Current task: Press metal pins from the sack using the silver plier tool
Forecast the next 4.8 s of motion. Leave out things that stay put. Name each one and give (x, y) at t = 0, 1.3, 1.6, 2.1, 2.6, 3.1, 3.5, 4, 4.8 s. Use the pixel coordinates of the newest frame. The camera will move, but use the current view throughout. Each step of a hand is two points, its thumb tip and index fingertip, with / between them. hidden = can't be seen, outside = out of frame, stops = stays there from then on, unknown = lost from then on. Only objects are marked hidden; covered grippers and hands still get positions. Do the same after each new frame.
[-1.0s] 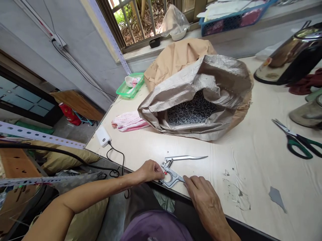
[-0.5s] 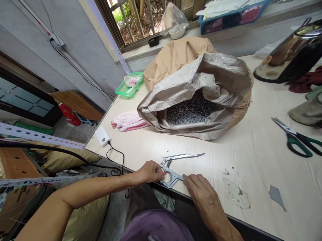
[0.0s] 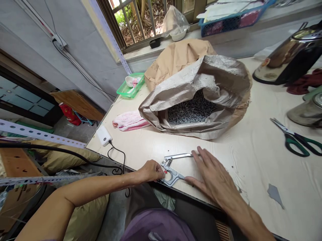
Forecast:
silver plier tool: (175, 170) (182, 173) (183, 173) (179, 171) (177, 165) (185, 169) (183, 170) (179, 164) (180, 165)
left hand: (164, 177)/(162, 178) (185, 185)/(188, 160) (186, 179)/(182, 169) (181, 181)/(185, 177) (180, 177)/(181, 178) (168, 169)/(164, 168) (158, 171)/(161, 173) (157, 189)/(157, 194) (174, 122)/(177, 124)
right hand: (187, 173)/(192, 153) (191, 174)/(190, 162) (192, 175)/(190, 176) (200, 167)/(194, 162) (207, 161)/(199, 155) (217, 167)/(210, 162) (215, 166)/(206, 161) (216, 165)/(202, 159) (215, 166)/(202, 157)

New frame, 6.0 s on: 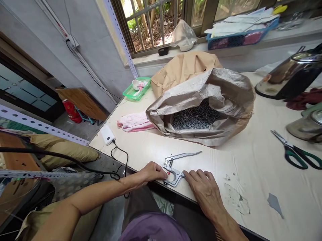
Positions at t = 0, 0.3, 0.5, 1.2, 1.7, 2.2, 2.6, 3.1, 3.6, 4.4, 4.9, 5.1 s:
left hand: (169, 176)/(166, 178) (172, 178)/(166, 179) (171, 179)/(165, 180) (170, 179)/(165, 181) (171, 178)/(165, 182) (169, 178)/(162, 182) (173, 179)/(165, 179) (171, 187)/(169, 189) (168, 176)/(164, 178) (170, 179)/(164, 182) stops
right hand: (192, 177)/(184, 173) (192, 177)/(184, 173) (192, 178)/(184, 174) (178, 178)/(171, 174) (174, 179)/(168, 177) (181, 179)/(173, 172) (184, 181)/(177, 169) (175, 186)/(167, 180) (192, 183)/(185, 176) (191, 183)/(185, 177) (190, 183)/(185, 177) (186, 182)/(189, 163)

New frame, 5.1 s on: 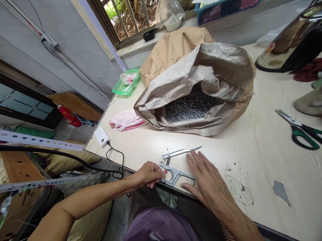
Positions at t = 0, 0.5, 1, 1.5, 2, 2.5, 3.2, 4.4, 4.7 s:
silver plier tool: (176, 167) (175, 167) (183, 169) (182, 170) (174, 166) (173, 162) (182, 160) stops
left hand: (168, 176)/(162, 179) (168, 175)/(162, 179) (185, 178)/(188, 156) (185, 173)/(184, 167) (160, 163)/(157, 167) (162, 166)/(160, 168) (152, 184)/(150, 188) (170, 118)/(172, 122) (169, 134)/(172, 133)
right hand: (184, 177)/(186, 157) (187, 171)/(186, 152) (191, 170)/(187, 157) (194, 170)/(190, 172) (191, 175)/(188, 174) (190, 171)/(186, 171) (200, 172)/(198, 171) (200, 171)/(195, 168) (200, 170)/(194, 168)

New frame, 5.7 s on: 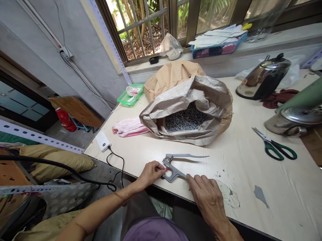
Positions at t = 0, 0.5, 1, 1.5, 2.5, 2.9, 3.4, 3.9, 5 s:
silver plier tool: (176, 169) (175, 171) (174, 171) (173, 172) (173, 175) (173, 175) (174, 173) (174, 175) (182, 169)
left hand: (164, 171)/(165, 171) (162, 178)/(162, 180) (166, 180)/(162, 181) (164, 179)/(161, 182) (159, 182)/(159, 185) (161, 181)/(159, 184) (163, 181)/(160, 183) (163, 178)/(160, 181) (184, 175)/(182, 161)
right hand: (194, 181)/(187, 176) (193, 179)/(188, 182) (194, 181)/(187, 183) (194, 182)/(186, 179) (194, 188)/(184, 179) (193, 188)/(183, 177) (184, 182)/(185, 164) (183, 178)/(183, 164) (188, 172)/(186, 165)

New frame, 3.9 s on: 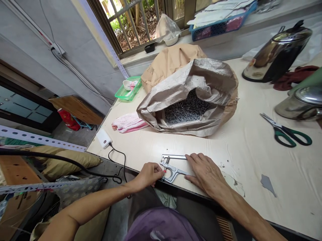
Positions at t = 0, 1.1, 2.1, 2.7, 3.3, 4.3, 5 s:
silver plier tool: (176, 168) (184, 162) (178, 161) (179, 162) (178, 161) (176, 162) (176, 163)
left hand: (165, 171)/(162, 174) (187, 167)/(184, 154) (154, 179)/(152, 180) (174, 121)/(173, 123) (173, 119)/(174, 120) (161, 169)/(161, 147) (163, 166)/(161, 149)
right hand: (186, 170)/(185, 156) (190, 164)/(188, 157) (191, 168)/(189, 168) (194, 169)/(189, 167) (193, 167)/(189, 166) (194, 173)/(185, 166) (194, 173)/(185, 167)

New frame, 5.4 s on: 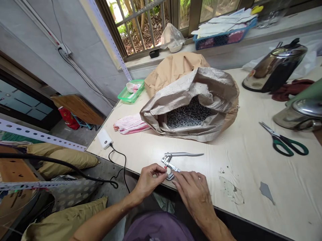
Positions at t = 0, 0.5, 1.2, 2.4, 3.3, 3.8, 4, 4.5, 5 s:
silver plier tool: (175, 165) (175, 166) (176, 168) (173, 169) (174, 170) (181, 171) (181, 170) (181, 169) (172, 167)
left hand: (168, 172)/(166, 173) (166, 167)/(164, 170) (163, 173)/(161, 175) (163, 176)/(158, 178) (165, 176)/(158, 179) (181, 181)/(183, 161) (182, 176)/(182, 165) (179, 174)/(179, 157) (160, 171)/(158, 171)
right hand: (178, 177)/(174, 171) (176, 176)/(175, 163) (195, 157)/(189, 157) (185, 180)/(177, 175) (185, 176)/(185, 159) (187, 173)/(184, 164) (190, 171)/(186, 168) (184, 174)/(184, 159) (185, 174)/(183, 178)

